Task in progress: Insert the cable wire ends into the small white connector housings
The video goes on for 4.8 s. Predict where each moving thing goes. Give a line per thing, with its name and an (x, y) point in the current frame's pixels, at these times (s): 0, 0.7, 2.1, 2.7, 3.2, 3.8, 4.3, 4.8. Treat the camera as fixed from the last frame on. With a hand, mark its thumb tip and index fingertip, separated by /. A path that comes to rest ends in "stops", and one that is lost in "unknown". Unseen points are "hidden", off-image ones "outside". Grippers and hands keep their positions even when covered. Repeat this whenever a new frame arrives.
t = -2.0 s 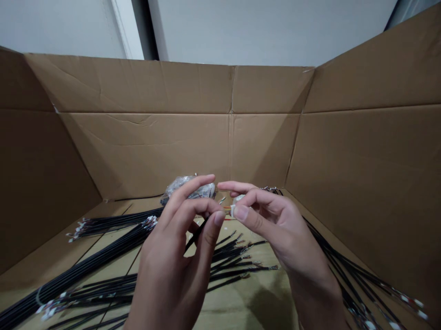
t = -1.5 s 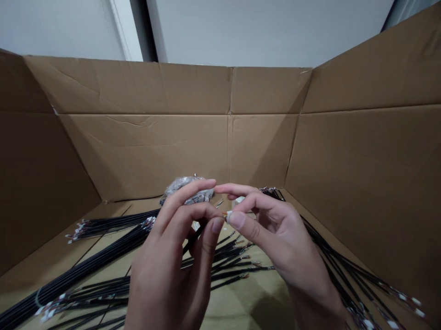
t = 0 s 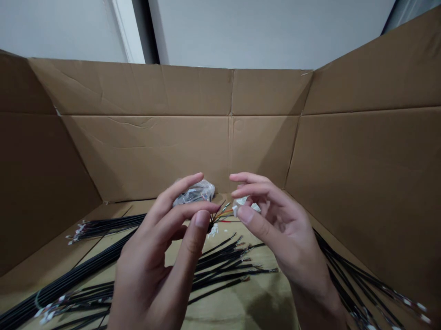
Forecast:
black cable with colored wire ends: (211, 225) (208, 247) (212, 257) (218, 272) (241, 282) (236, 275) (232, 276) (233, 278)
small white connector housing: (236, 211) (251, 233) (261, 254) (271, 271) (269, 297) (262, 278) (258, 287) (255, 290)
left hand: (206, 215)/(222, 221) (223, 232)/(245, 234) (220, 252)/(230, 265) (236, 265)/(240, 280) (227, 266)/(228, 295) (227, 254)/(231, 278) (229, 259)/(232, 275) (233, 271)/(228, 289)
right hand: (233, 208)/(232, 203) (239, 213)/(241, 228) (242, 231)/(236, 247) (247, 268)/(249, 277) (250, 277)/(254, 289) (245, 265)/(246, 277) (252, 262)/(242, 278) (247, 265)/(240, 277)

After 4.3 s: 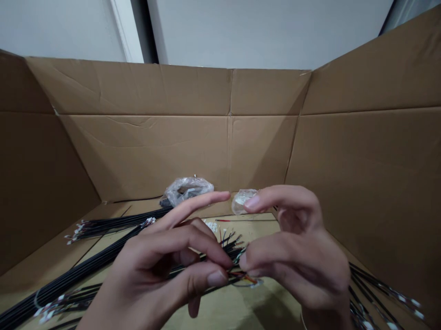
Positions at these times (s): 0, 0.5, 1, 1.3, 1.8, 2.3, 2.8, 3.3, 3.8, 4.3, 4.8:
black cable with colored wire ends: (231, 273) (231, 275) (229, 271) (231, 262) (232, 261) (227, 248) (229, 254) (229, 259) (226, 253) (218, 239) (214, 235)
small white connector housing: (256, 283) (253, 286) (247, 291) (249, 280) (251, 276) (247, 261) (250, 273) (243, 278) (240, 264) (237, 250) (239, 232)
left hand: (227, 257)/(231, 272) (232, 269)/(227, 286) (230, 272)/(228, 283) (237, 267)/(231, 284) (240, 261)/(233, 278) (236, 251)/(225, 262) (232, 250)/(220, 260) (235, 256)/(222, 268) (229, 254)/(220, 262) (226, 235)/(217, 236) (228, 236)/(217, 235)
right hand: (250, 259)/(240, 275) (246, 262)/(239, 274) (245, 267)/(238, 275) (243, 249)/(236, 256) (243, 250)/(235, 258) (232, 231)/(231, 241) (237, 247)/(234, 252) (246, 255)/(238, 265) (243, 254)/(230, 254) (244, 229)/(226, 237) (240, 230)/(221, 225)

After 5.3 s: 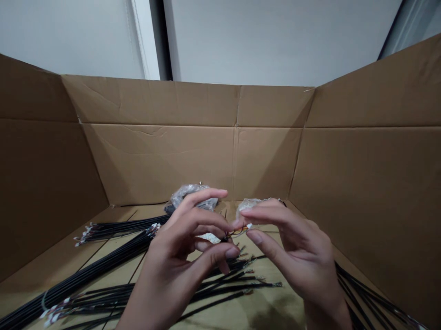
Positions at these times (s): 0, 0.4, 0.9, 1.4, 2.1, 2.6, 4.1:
black cable with colored wire ends: (225, 239) (221, 247) (231, 242) (230, 251) (236, 253) (237, 254) (219, 251)
small white connector housing: (249, 226) (248, 228) (249, 223) (247, 224) (257, 255) (258, 262) (250, 236)
left hand: (237, 240)/(238, 238) (226, 222)/(239, 249) (233, 236)/(239, 247) (243, 253)/(237, 256) (245, 256)/(238, 271) (243, 260)/(237, 272) (229, 240)/(239, 252)
right hand: (245, 233)/(240, 217) (242, 235)/(238, 231) (247, 225)/(238, 224) (245, 225)/(235, 228) (239, 244)/(241, 249) (243, 246)/(236, 252) (256, 230)/(252, 231)

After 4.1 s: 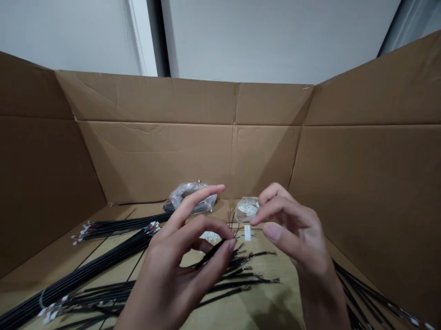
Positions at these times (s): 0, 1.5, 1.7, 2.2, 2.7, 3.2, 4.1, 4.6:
black cable with colored wire ends: (216, 248) (212, 237) (210, 232) (207, 233) (212, 231) (208, 227) stops
small white connector housing: (247, 233) (242, 210) (240, 210) (237, 209) (243, 211) (239, 214) (238, 216) (238, 219)
left hand: (226, 237)/(236, 249) (225, 227)/(234, 241) (224, 225)/(231, 238) (222, 222)/(234, 226) (225, 218)/(235, 224) (221, 215)/(230, 222) (221, 213)/(228, 221) (218, 215)/(228, 224)
right hand: (253, 227)/(249, 228) (240, 207)/(244, 230) (242, 212)/(240, 222) (234, 218)/(240, 229) (238, 209)/(243, 216) (236, 212)/(241, 218) (236, 214)/(241, 222) (233, 217)/(241, 231)

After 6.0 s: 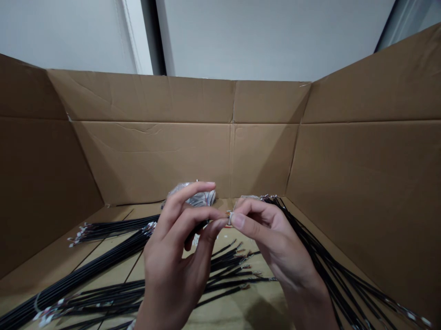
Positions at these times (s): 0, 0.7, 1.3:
left hand: (213, 213)/(224, 221) (210, 212)/(221, 222) (221, 213)/(230, 214)

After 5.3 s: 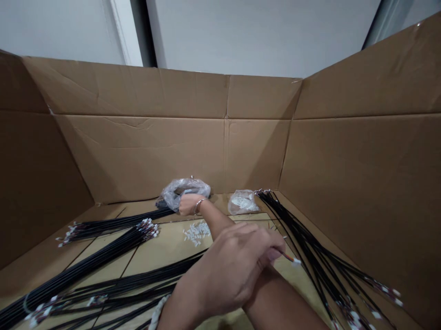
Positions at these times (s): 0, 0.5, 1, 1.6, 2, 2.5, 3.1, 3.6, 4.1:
black cable with colored wire ends: (281, 253) (247, 219) (219, 203) (213, 200) (217, 204) (230, 218) (234, 223) (228, 217) (223, 212)
small white connector housing: (297, 262) (263, 223) (245, 207) (227, 195) (235, 197) (255, 217) (259, 232) (253, 218) (244, 209)
left hand: (275, 247)/(285, 266) (245, 219)/(255, 228) (218, 201)/(218, 209) (216, 199)/(204, 188) (212, 197)/(196, 180) (231, 211)/(209, 189) (234, 217)/(206, 188) (225, 212)/(201, 183) (214, 210)/(194, 185)

